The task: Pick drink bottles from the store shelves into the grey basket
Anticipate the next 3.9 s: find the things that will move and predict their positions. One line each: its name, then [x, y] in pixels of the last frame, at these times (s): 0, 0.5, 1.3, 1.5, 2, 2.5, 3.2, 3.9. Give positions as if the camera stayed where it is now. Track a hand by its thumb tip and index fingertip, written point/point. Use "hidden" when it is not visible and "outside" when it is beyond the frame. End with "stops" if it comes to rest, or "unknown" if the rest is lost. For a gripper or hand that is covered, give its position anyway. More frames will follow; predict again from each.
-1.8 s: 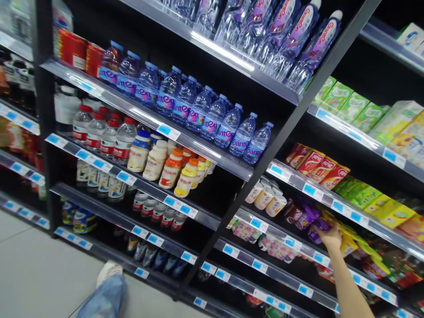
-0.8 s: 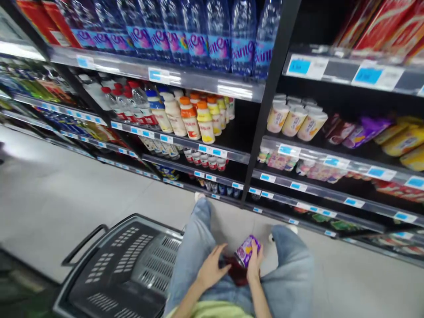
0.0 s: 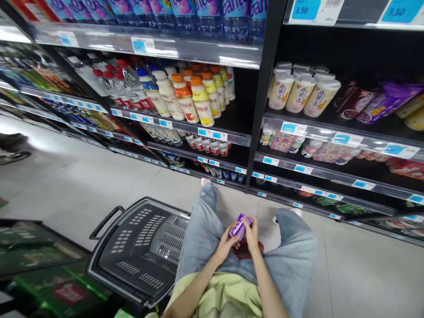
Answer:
purple drink cup: [240, 227] [239, 227] [246, 229] [247, 229] [245, 228] [238, 252] [224, 249] [183, 241]
left hand: [239, 234]/[237, 227] [228, 224]/[242, 233] [241, 230]/[242, 229] [240, 227]/[243, 232] [247, 240]/[242, 229] [236, 259]/[241, 235] [223, 262]/[222, 241] [188, 242]/[180, 239]
right hand: [244, 218]/[247, 219] [245, 218]/[244, 218] [248, 217]/[252, 216] [249, 217]/[253, 215] [246, 218]/[252, 214] [232, 246]/[231, 231] [232, 236]/[235, 232] [290, 238]/[293, 239]

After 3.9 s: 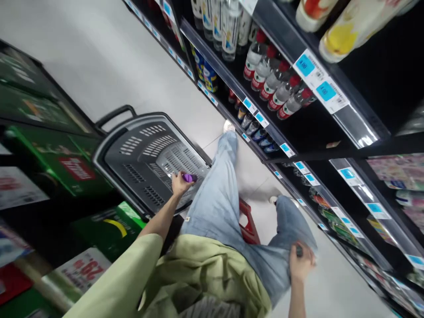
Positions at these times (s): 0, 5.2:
left hand: [193, 183]/[186, 175] [246, 206]/[245, 211]
right hand: [295, 245]/[295, 244] [255, 217]/[252, 209]

